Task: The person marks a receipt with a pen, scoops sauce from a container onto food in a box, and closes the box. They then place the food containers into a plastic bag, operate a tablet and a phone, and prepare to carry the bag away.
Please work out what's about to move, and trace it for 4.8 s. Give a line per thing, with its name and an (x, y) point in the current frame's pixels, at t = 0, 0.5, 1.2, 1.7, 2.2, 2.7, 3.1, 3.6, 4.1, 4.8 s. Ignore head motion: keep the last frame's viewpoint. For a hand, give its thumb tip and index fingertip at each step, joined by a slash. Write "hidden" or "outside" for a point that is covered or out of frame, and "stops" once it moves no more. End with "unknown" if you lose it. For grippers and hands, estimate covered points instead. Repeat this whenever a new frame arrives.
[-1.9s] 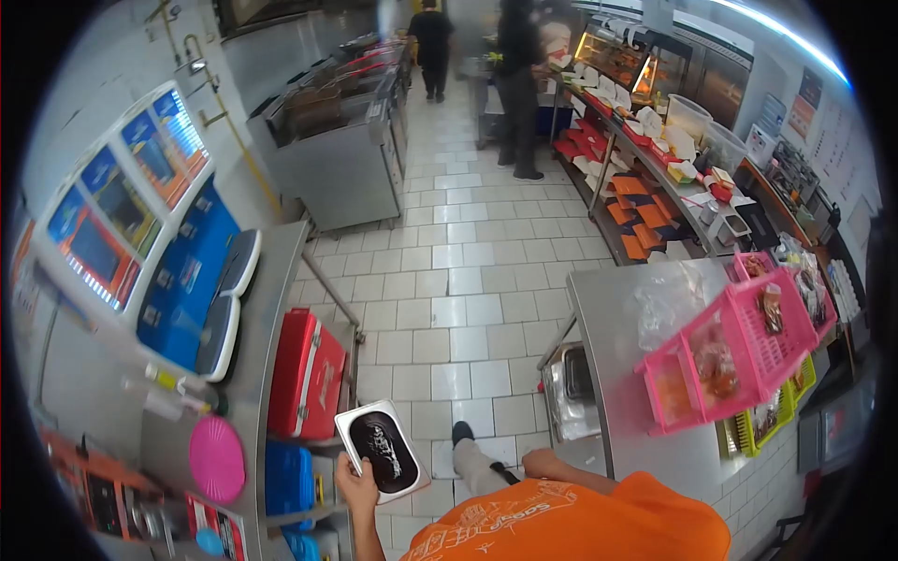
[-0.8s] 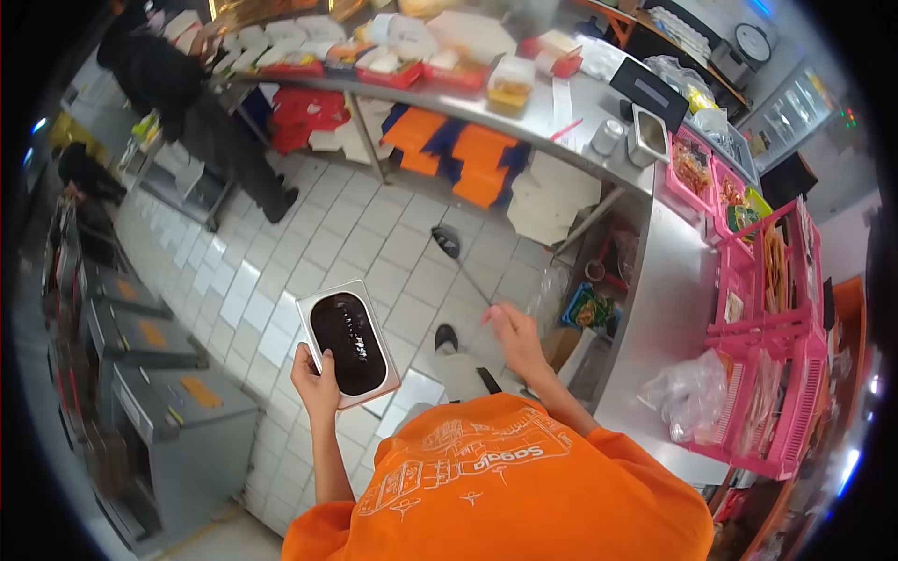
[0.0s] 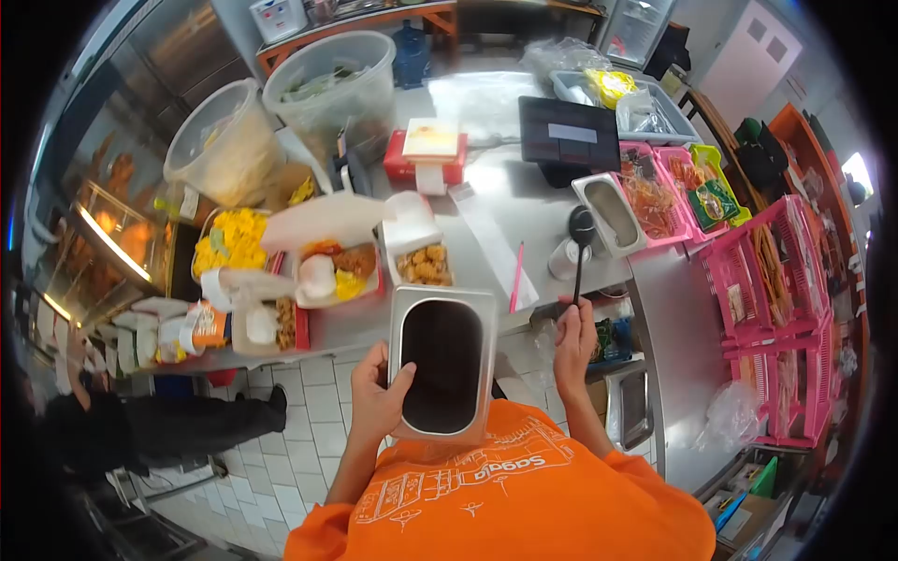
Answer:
steel sauce container: (442, 363) (507, 169) (488, 188) (461, 212) (525, 178) (532, 179) stops
black sauce ladle: (579, 255) (622, 149) (548, 191) (483, 231) (551, 192) (565, 186) (557, 184) (546, 189) stops
small white chicken bites box: (418, 250) (418, 250) (418, 250) (418, 250) (418, 250) (418, 250) (418, 250) (418, 250) (423, 257) (443, 260)
left hand: (413, 363)/(406, 364) (491, 168)/(489, 168) (466, 191)/(459, 210) (434, 211)/(432, 233) (498, 169)/(496, 191) (510, 167)/(508, 185) (464, 212)/(466, 218) (460, 311)/(460, 307) (403, 290)/(396, 284) (419, 284)/(413, 275)
right hand: (569, 310)/(559, 304) (628, 183)/(619, 177) (519, 211)/(513, 201) (526, 254)/(524, 248) (578, 228)/(576, 224) (587, 222)/(587, 217) (575, 221)/(576, 219) (555, 230)/(557, 227) stops

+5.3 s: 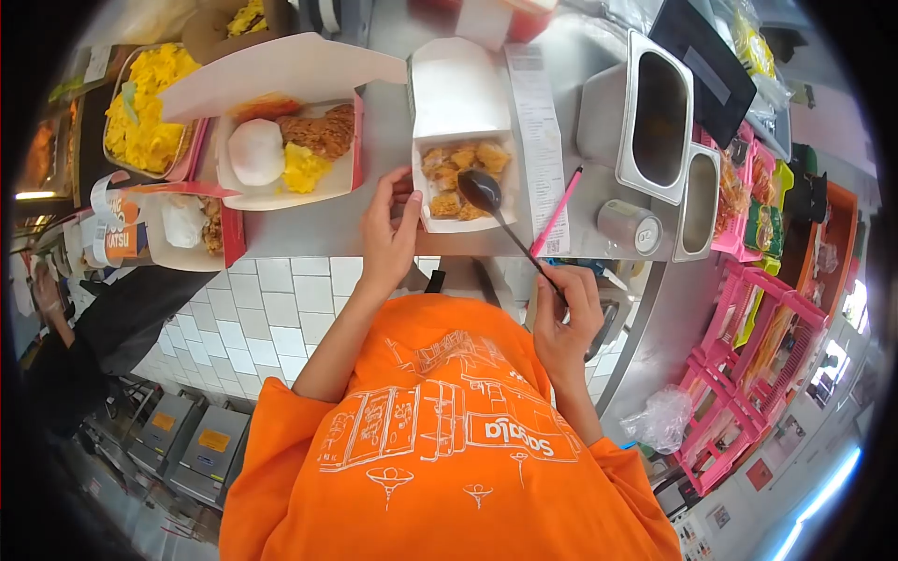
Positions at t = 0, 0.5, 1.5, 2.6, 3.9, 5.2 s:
black sauce ladle: (507, 226) (498, 227) (525, 216) (526, 213) hidden (682, 176)
left hand: (417, 195)/(412, 172) (416, 196)/(413, 172) (416, 195)/(413, 173) (417, 181)/(411, 160) (411, 155)/(415, 161) (416, 159)/(420, 157)
right hand: (547, 279)/(548, 268) (542, 282)/(541, 275) (541, 279)/(546, 269) (552, 278)/(553, 265) (666, 162)/(665, 153) (675, 250)/(677, 237)

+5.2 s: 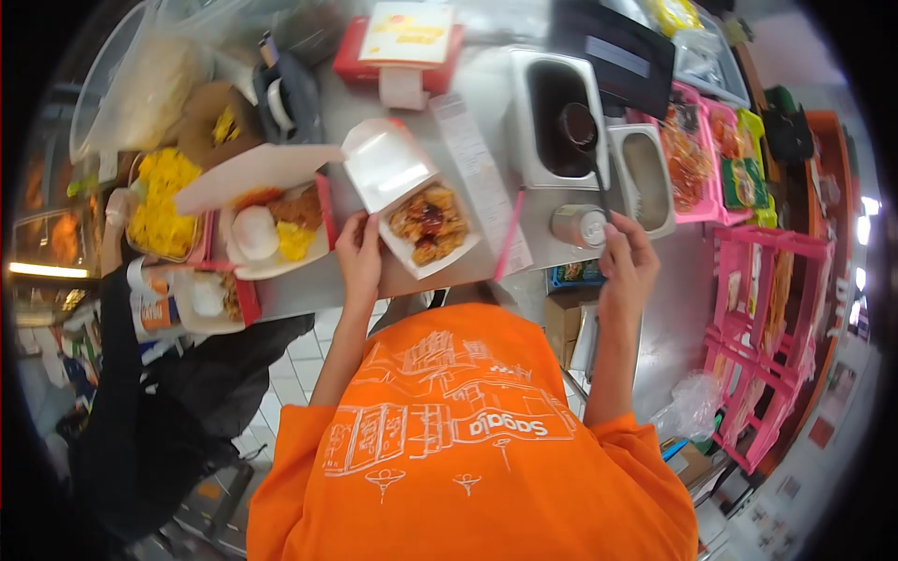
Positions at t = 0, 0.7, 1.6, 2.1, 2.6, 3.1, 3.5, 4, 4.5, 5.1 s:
steel sauce container: (557, 119) (557, 119) (557, 119) (557, 119) (557, 119) (557, 119) (557, 119) (549, 122) outside outside
black sauce ladle: (592, 161) (474, 258) (439, 253) (465, 242) (459, 259) (489, 255) (615, 179) hidden hidden hidden
left hand: (373, 217)/(378, 215) (374, 218)/(378, 215) (358, 213)/(372, 204) (360, 198)/(370, 193) (361, 196)/(367, 189) (362, 203)/(368, 194) (358, 204)/(369, 198) (358, 203)/(365, 195) (363, 209)/(363, 202) (363, 214)/(363, 207)
right hand: (606, 230)/(607, 218) (519, 296)/(512, 284) (482, 288)/(474, 274) (510, 284)/(501, 271) (503, 298)/(495, 286) (523, 297)/(521, 287) (639, 252)/(634, 237) (580, 128)/(568, 110) outside outside

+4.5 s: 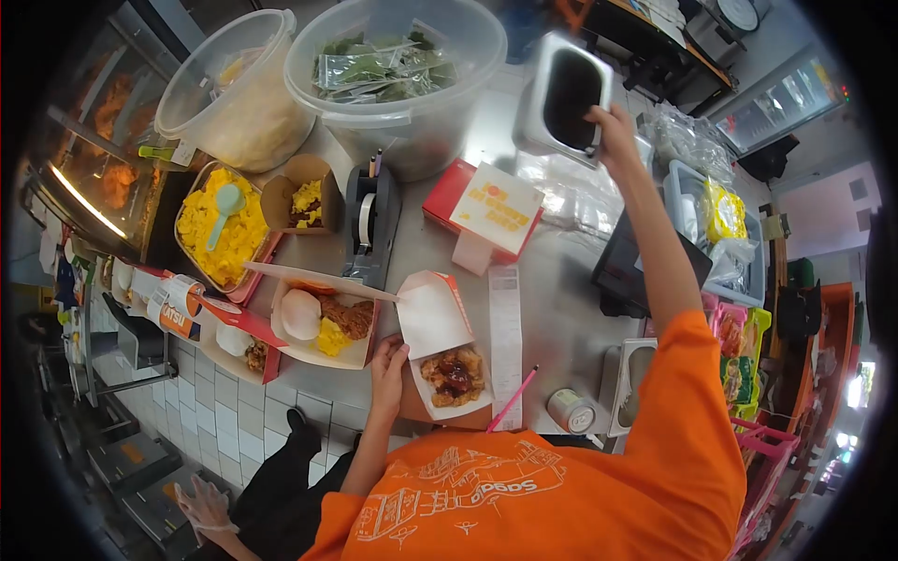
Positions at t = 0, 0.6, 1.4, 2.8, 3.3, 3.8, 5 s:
steel sauce container: (568, 98) (517, 134) (503, 124) (680, 470) stops
small white chicken bites box: (448, 363) (449, 362) (442, 362) (454, 373) (482, 377) (450, 428) (453, 411)
left hand: (405, 347)/(406, 337) (404, 350)/(405, 341) (396, 356)/(400, 344) (411, 376)/(413, 366) (448, 383)/(444, 376) (412, 458)/(390, 440) (419, 403)/(425, 395)
right hand: (588, 115)/(587, 107) (539, 140)/(538, 142) (527, 145)/(529, 144) (689, 504)/(687, 507) (546, 442)/(551, 437) (443, 472)/(437, 467) (442, 414)/(479, 375)

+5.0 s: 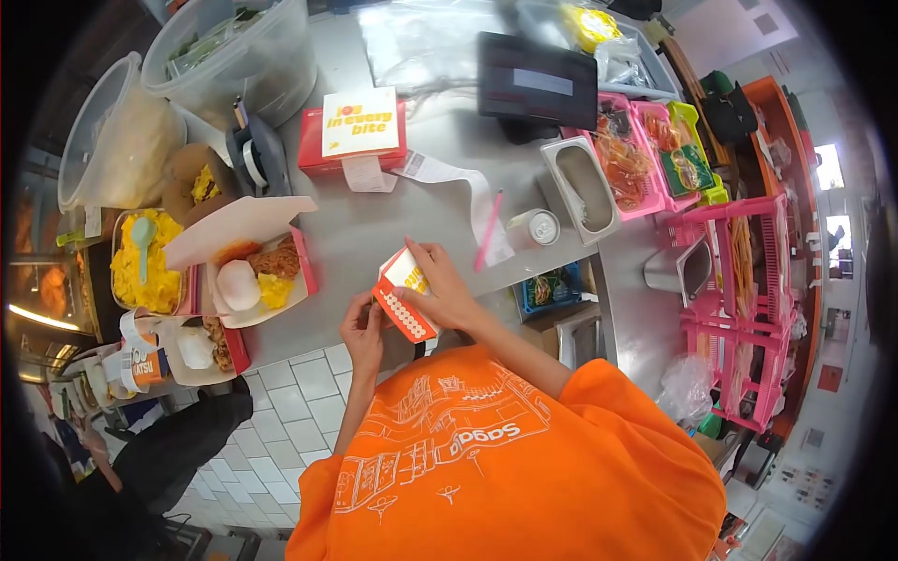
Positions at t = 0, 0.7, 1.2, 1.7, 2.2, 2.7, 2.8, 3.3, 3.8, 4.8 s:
small white chicken bites box: (411, 290) (381, 322) (322, 385) (302, 383) (316, 382) (326, 375) (322, 377) (319, 362) (409, 353) (366, 240)
red chicken and rice meal box: (258, 276) (258, 276) (258, 277) (271, 291) stops
left hand: (377, 303)/(379, 293) (349, 319)/(330, 314) (312, 365)/(277, 339) (301, 362)/(284, 340) (306, 354)/(290, 338) (314, 351)/(297, 338) (313, 358)/(294, 345) (343, 362)/(320, 365) (425, 366)/(406, 357) (400, 310)/(401, 308)
right hand: (397, 293)/(415, 240) (364, 246)/(357, 228) (310, 199)/(296, 200) (279, 230)/(283, 212) (287, 184)/(288, 180) (318, 201)/(317, 198) (323, 193)/(325, 192) (378, 231)/(376, 231) (419, 334)/(414, 267) (489, 276)/(491, 257)

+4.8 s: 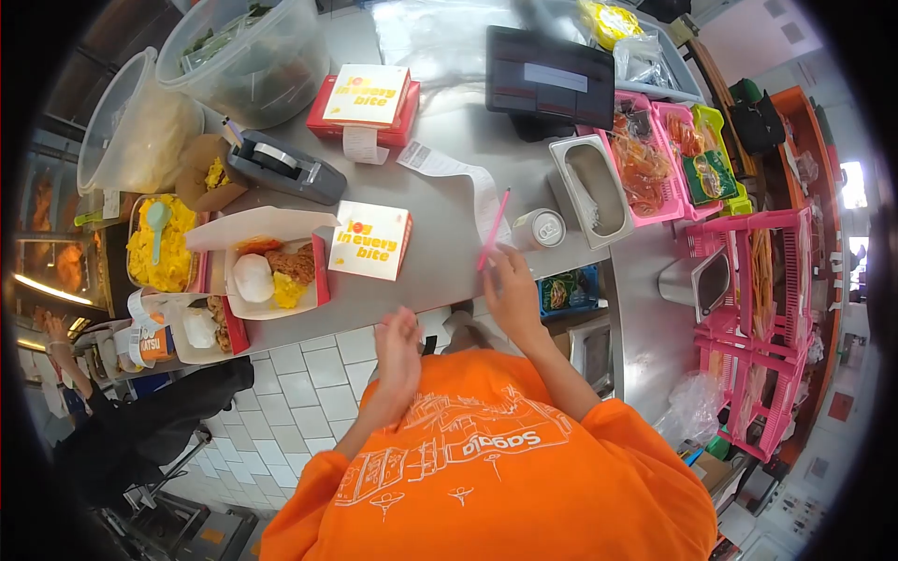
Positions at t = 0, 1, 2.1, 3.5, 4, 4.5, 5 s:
small white chicken bites box: (370, 240) (370, 240) (370, 240) (516, 148) (483, 156) stops
pink pen: (494, 229) (482, 230) (460, 235) (482, 276) (468, 271) (472, 273) (474, 262)
long paper receipt: (476, 182) (422, 218) (426, 215) (423, 225) stops
left hand: (395, 304)/(398, 303) (434, 247)/(418, 224) (451, 265)/(411, 207) (499, 178)/(502, 124) (335, 292)/(329, 299) (428, 293)/(422, 276) (443, 263)/(403, 215)
right hand: (488, 275)/(490, 256) (492, 255)/(483, 236) (465, 229)/(454, 218) (471, 263)/(466, 250) (462, 263)/(454, 255) (463, 265)/(457, 256) (459, 249)/(452, 242)

